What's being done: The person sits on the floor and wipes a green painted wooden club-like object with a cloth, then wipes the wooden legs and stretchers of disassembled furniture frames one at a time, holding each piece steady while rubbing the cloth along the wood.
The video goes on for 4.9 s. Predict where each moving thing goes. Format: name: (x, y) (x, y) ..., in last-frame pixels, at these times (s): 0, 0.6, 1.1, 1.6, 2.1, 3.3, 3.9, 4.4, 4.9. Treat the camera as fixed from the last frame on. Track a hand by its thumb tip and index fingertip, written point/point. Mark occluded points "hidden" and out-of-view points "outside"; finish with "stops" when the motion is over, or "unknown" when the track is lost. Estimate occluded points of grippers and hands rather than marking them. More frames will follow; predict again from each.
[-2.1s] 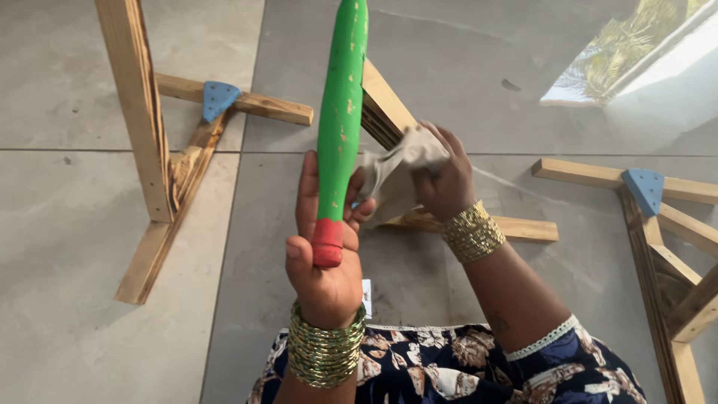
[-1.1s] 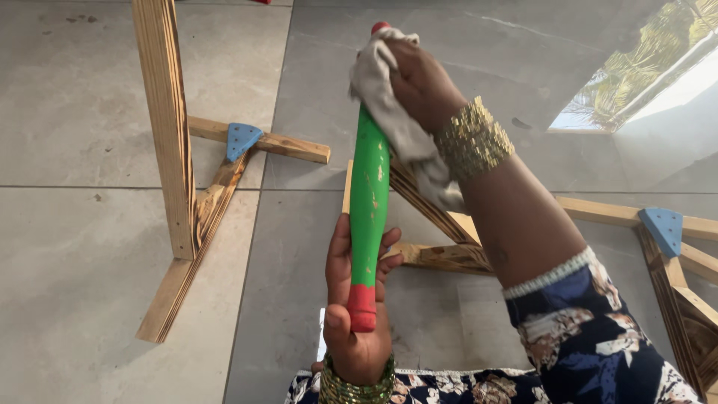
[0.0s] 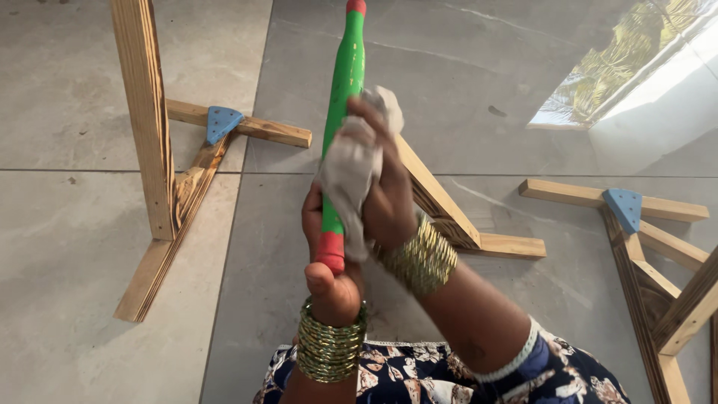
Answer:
wooden frame with green red-tipped handle: (341, 118) (344, 116) (346, 129) (337, 128) (340, 135) (337, 132) (339, 124) stops
grey wiping cloth: (355, 166) (352, 259) (333, 228) (320, 205) (392, 227) (498, 264) (492, 251) (474, 250) (439, 186)
left hand: (303, 271)/(321, 174) (306, 229)/(326, 184) (308, 253)/(325, 187) (294, 269)/(320, 195) (305, 269)/(316, 189) (286, 262)/(289, 188) (362, 224)/(358, 189) (406, 239)/(380, 192) (394, 233)/(364, 187)
right hand: (345, 163)/(343, 131) (329, 260)/(337, 230) (363, 262)/(322, 231) (320, 212)/(324, 183) (382, 253)/(379, 232) (514, 261)/(507, 252) (511, 255)/(503, 237) (469, 224)/(460, 218) (432, 167)/(422, 158)

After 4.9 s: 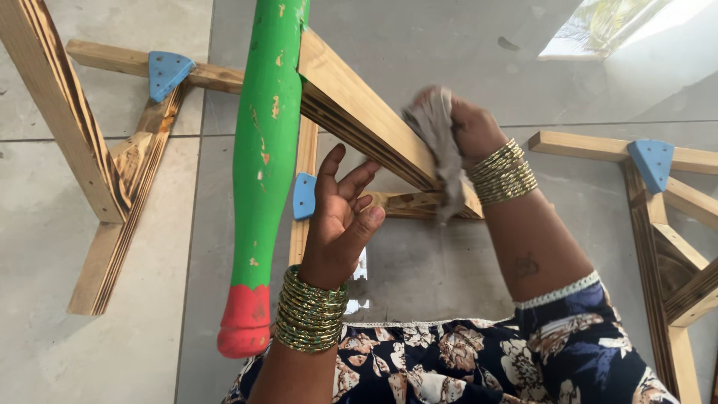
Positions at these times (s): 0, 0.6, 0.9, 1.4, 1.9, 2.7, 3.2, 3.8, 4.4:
wooden frame with green red-tipped handle: (275, 67) (275, 67) (275, 67) (252, 54) (329, 61) (408, 76) (402, 98) (410, 95) (417, 93)
grey wiping cloth: (440, 140) (426, 155) (460, 203) (464, 196) (470, 170) (362, 269) (360, 190) (353, 183) (346, 176)
left hand: (379, 210)/(343, 149) (350, 203)/(338, 150) (318, 190)/(308, 162) (312, 247)/(286, 238) (351, 239)/(326, 241) (342, 191)/(339, 173) (340, 300)/(396, 202) (394, 322)/(430, 222) (369, 278)/(390, 194)
right hand: (432, 117)/(420, 104) (412, 175)/(431, 144) (452, 206)/(467, 176) (463, 210)/(473, 182) (472, 186)/(474, 162) (356, 318)/(344, 303) (328, 204)/(326, 193) (346, 260)/(348, 253) (347, 219)/(346, 216)

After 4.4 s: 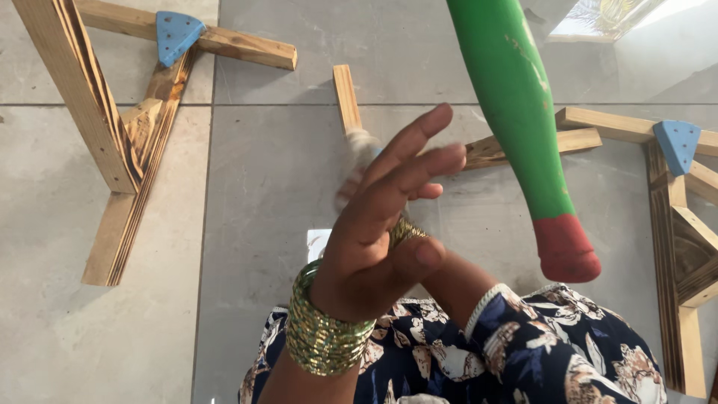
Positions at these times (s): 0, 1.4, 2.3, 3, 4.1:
wooden frame with green red-tipped handle: (497, 50) (478, 26) (478, 8) (482, 21) (500, 89)
grey wiping cloth: (359, 151) outside (517, 232) (443, 192) (369, 251)
left hand: (435, 248)/(447, 164) (512, 257)/(487, 152) (491, 231)/(497, 181) (434, 198)/(451, 161) (600, 352)/(635, 331)
right hand: (359, 195)/(357, 192) outside (469, 248)/(540, 237) (445, 211)/(438, 171) (378, 278)/(368, 245)

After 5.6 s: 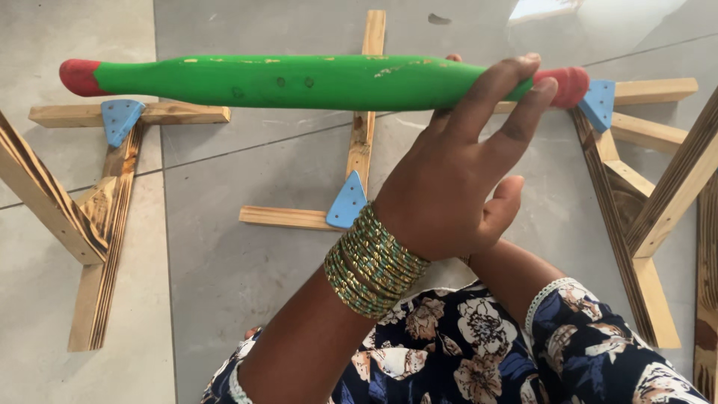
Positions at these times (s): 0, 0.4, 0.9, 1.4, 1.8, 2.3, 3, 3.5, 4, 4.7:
wooden frame with green red-tipped handle: (320, 83) (349, 85) (355, 80) (378, 79) (421, 72) (434, 51) (431, 51) (471, 37) (447, 48) (428, 86)
grey wiping cloth: hidden hidden hidden (331, 225) (354, 236) (373, 246) (367, 159) (406, 201) (357, 228) (370, 229)
left hand: (510, 183)/(550, 77) (533, 186)/(571, 83) (490, 191)/(543, 137) (277, 218)/(271, 198) (253, 195)/(264, 197) (292, 195)/(283, 197) (325, 210)/(310, 212) (338, 214)/(318, 209) (346, 234)/(344, 212) (350, 246)/(343, 228)
right hand: (428, 228)/(411, 206) (428, 233)/(413, 210) (438, 226)/(425, 203) (330, 236)/(329, 222) (277, 238)/(271, 219) (391, 245)/(379, 222) (379, 149)/(374, 136) (404, 188)/(399, 179) (386, 239)/(366, 235) (394, 252)/(382, 233)

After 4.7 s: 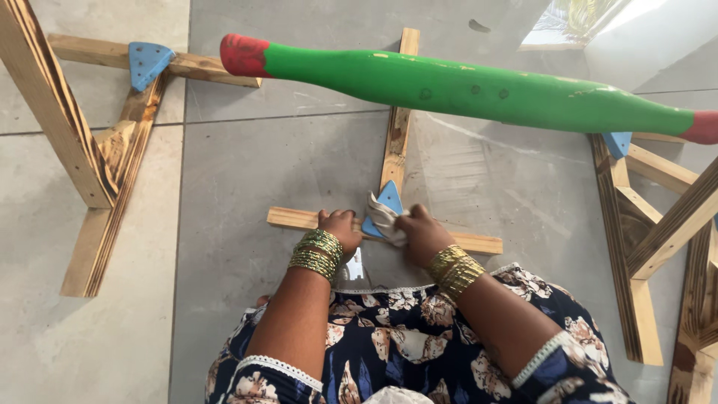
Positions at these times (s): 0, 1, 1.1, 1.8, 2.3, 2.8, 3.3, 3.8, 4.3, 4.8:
wooden frame with green red-tipped handle: (466, 89) (455, 68) (454, 66) (472, 76) (482, 74) (503, 83) (518, 88) (507, 84) (486, 95) (506, 110)
grey wiping cloth: (385, 219) (412, 209) (416, 218) (381, 222) (351, 223) (342, 213) (273, 211) (379, 235) hidden hidden
left hand: (360, 233)/(354, 215) (366, 240)/(359, 214) (366, 239)/(360, 212) (360, 237)/(358, 222) (338, 221)/(335, 204) (336, 219)/(330, 209) (333, 201)/(322, 183) (346, 213)/(336, 189) (351, 227)/(345, 198) (313, 203)/(299, 192)
right hand: (406, 244)/(396, 224) (417, 239)/(403, 217) (424, 255)/(412, 233) (398, 227)/(383, 210) (372, 246)/(361, 230) (320, 256)/(317, 237) (287, 244)/(282, 231) (402, 252)/(394, 236) (358, 222)/(362, 220) (300, 231)/(298, 218)

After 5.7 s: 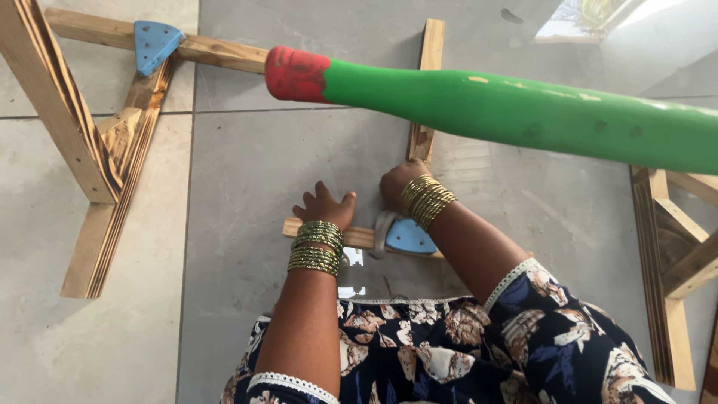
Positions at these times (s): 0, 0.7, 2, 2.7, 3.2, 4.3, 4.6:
wooden frame with green red-tipped handle: (578, 121) (544, 110) (470, 76) (360, 90) (364, 114) (429, 126) (461, 133)
grey wiping cloth: (381, 230) (449, 167) (506, 239) (462, 237) (417, 210) (428, 165) (477, 184)
left hand: (354, 193)/(316, 182) (398, 219)/(369, 194) (401, 259)/(383, 214) (367, 244)/(355, 205) (338, 250)/(324, 220) (332, 233)/(298, 217) (351, 240)/(327, 221)
right hand: (391, 195)/(401, 194) (462, 163)/(459, 155) (505, 255)/(517, 251) (487, 244)/(479, 227) (417, 229)/(423, 200) (439, 125)/(457, 100) (479, 125)/(499, 104)

